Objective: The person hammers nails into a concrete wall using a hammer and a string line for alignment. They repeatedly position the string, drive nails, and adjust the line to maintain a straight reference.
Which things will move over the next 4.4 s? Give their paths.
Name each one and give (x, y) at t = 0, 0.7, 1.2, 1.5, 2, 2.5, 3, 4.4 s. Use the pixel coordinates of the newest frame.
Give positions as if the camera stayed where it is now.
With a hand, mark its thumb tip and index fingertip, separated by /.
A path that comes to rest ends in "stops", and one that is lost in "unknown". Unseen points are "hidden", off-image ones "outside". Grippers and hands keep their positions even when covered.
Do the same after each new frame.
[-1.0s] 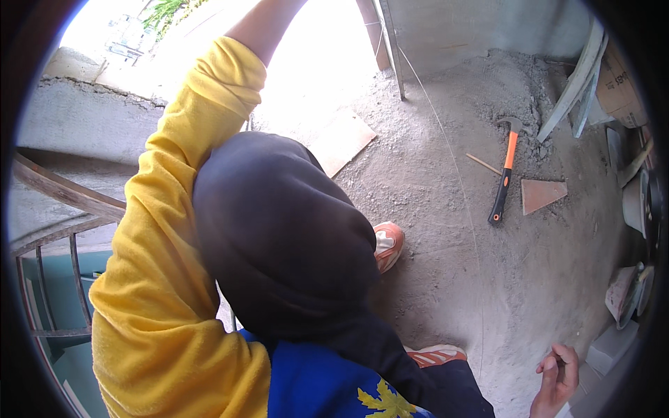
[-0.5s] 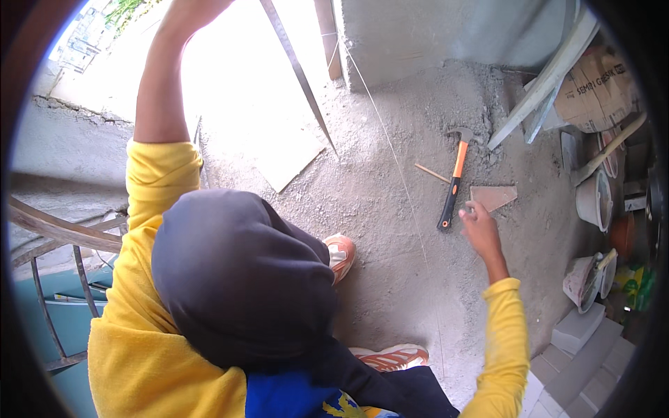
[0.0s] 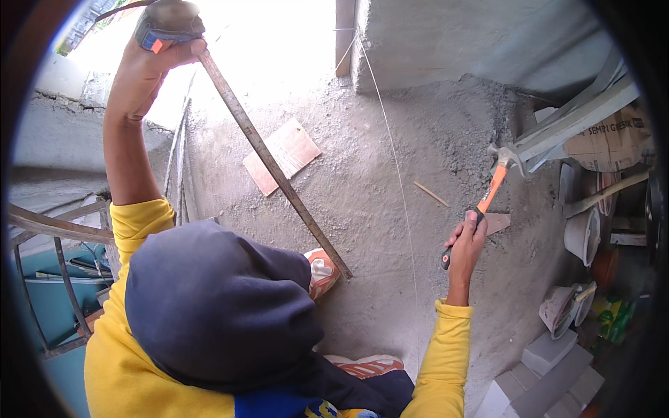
claw hammer with orange and black handle: (484, 204) (387, 219) (353, 249) (355, 236) (380, 216) (375, 210) (352, 231) (448, 235)
tape measure with blue and grey case: (170, 26) (170, 29) (166, 38) (149, 38) (124, 40) (102, 62) (108, 59) (266, 126)
left hand: (209, 48)/(201, 2) (197, 52)/(190, 1) (185, 55)/(175, 7) (180, 55)/(172, 9) (139, 55)/(133, 20) (125, 72)/(123, 29) (129, 66)/(122, 26) (282, 153)/(278, 110)
right hand: (477, 218)/(472, 219) (390, 237)/(402, 236) (374, 243)/(390, 238) (366, 249)/(383, 245) (367, 245)/(386, 243) (375, 232)/(394, 237) (380, 226)/(398, 232) (447, 256)/(455, 254)

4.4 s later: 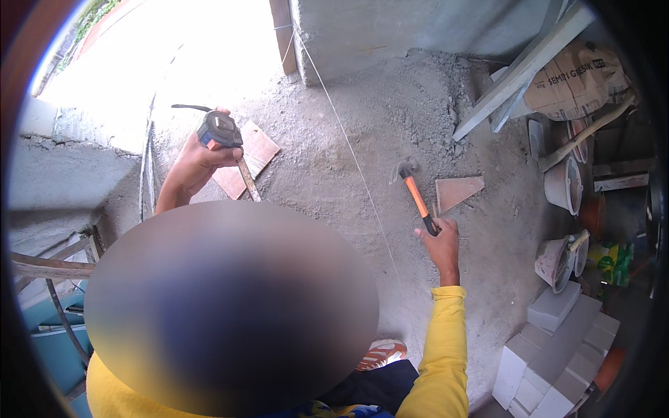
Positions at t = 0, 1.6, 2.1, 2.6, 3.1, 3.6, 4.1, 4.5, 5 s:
claw hammer with orange and black handle: (421, 207) (419, 218) (419, 218) (416, 208) (396, 227) (259, 230) (279, 214) (267, 225) (347, 198)
tape measure with blue and grey case: (219, 132) (244, 155) (240, 166) (221, 163) (174, 182) (142, 185) (138, 197) (139, 195) (141, 187)
left hand: (238, 154)/(229, 115) (260, 175)/(251, 141) (254, 188)/(248, 155) (237, 172)/(231, 153) (179, 166)/(180, 175) (136, 169)/(146, 175) (126, 183)/(140, 188) (132, 179)/(144, 186) (134, 175)/(146, 180)

